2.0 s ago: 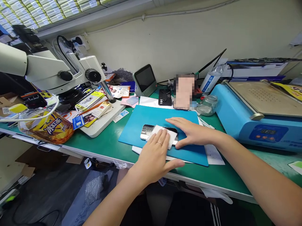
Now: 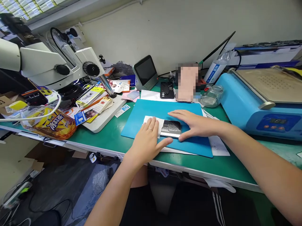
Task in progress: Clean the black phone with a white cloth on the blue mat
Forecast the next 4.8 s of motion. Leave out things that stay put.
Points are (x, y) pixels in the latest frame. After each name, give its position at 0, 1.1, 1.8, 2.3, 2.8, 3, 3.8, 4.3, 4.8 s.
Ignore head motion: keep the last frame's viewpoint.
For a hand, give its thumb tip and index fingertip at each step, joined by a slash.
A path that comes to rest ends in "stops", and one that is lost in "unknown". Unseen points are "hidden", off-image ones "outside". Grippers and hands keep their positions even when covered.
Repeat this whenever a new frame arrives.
white cleaning cloth: (153, 125) (173, 126) (173, 125) (152, 125) (156, 130) (150, 125) (151, 124) (160, 128) (169, 127)
left hand: (172, 139)/(158, 121) (208, 160)/(183, 124) (212, 156)/(182, 121) (176, 141)/(158, 119) (181, 154)/(162, 125) (174, 142)/(156, 119) (173, 138)/(156, 118) (186, 152)/(167, 125) (206, 156)/(176, 124)
right hand: (178, 140)/(166, 113) (178, 139)/(167, 113) (178, 139)/(167, 113) (178, 140)/(167, 113) (178, 140)/(168, 118) (178, 140)/(167, 119) (178, 140)/(170, 122) (178, 140)/(167, 116) (177, 139)/(167, 115)

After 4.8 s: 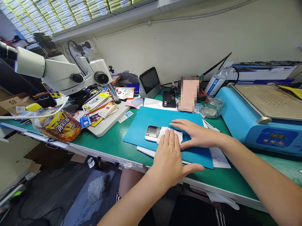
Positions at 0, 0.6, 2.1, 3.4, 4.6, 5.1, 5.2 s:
white cleaning cloth: (170, 136) (164, 132) (171, 134) (171, 136) (168, 136) (168, 137) (165, 136)
left hand: (206, 167)/(177, 133) (194, 155)/(170, 129) (204, 164)/(180, 131) (205, 167)/(180, 134) (199, 163)/(176, 134) (197, 166)/(174, 135) (190, 162)/(170, 134)

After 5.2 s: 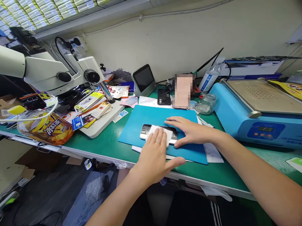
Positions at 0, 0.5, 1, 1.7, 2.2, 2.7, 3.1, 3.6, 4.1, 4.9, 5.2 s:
white cleaning cloth: (160, 134) (164, 135) (161, 132) (167, 132) (166, 133) (153, 131) (153, 132) (165, 134) (163, 135) (151, 131) (158, 133)
left hand: (185, 158)/(165, 131) (198, 166)/(171, 134) (194, 159)/(167, 130) (200, 161)/(174, 129) (194, 159)/(172, 131) (178, 148)/(159, 126) (173, 148)/(159, 128) (192, 161)/(172, 132) (192, 167)/(169, 134) (172, 150)/(157, 127) (186, 159)/(164, 130)

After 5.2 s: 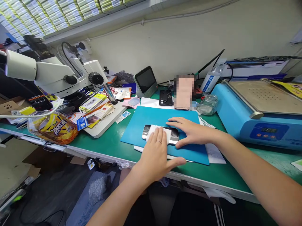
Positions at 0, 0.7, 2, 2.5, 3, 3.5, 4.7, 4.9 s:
white cleaning cloth: (159, 134) (166, 133) (164, 132) (153, 130) (154, 130) (166, 133) (164, 131) (166, 134)
left hand: (187, 159)/(165, 131) (197, 160)/(173, 130) (196, 155)/(172, 128) (178, 147)/(160, 126) (173, 147)/(160, 127) (191, 155)/(174, 131) (196, 152)/(172, 127) (197, 163)/(175, 133)

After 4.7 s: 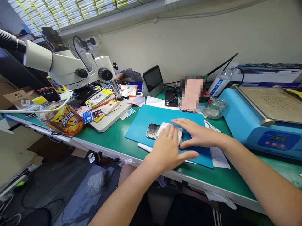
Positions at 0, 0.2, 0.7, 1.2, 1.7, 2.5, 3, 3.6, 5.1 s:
white cleaning cloth: (169, 131) (171, 134) (168, 130) (154, 129) (169, 135) (161, 134) (168, 131) (165, 131) (175, 133)
left hand: (201, 154)/(177, 128) (201, 165)/(180, 134) (200, 152)/(175, 126) (175, 141)/(159, 124) (196, 164)/(176, 134) (184, 161)/(168, 132) (200, 157)/(176, 128) (193, 156)/(173, 129) (207, 161)/(184, 129)

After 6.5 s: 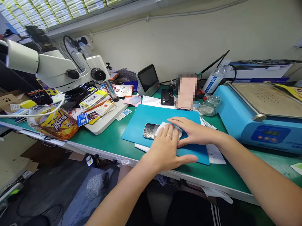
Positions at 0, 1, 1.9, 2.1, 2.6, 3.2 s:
white cleaning cloth: (169, 130) (160, 133) (153, 130) (169, 131) (149, 129) (166, 133)
left hand: (199, 158)/(178, 128) (184, 161)/(168, 132) (176, 148)/(160, 126) (201, 156)/(178, 128) (167, 143)/(154, 125) (190, 160)/(173, 133)

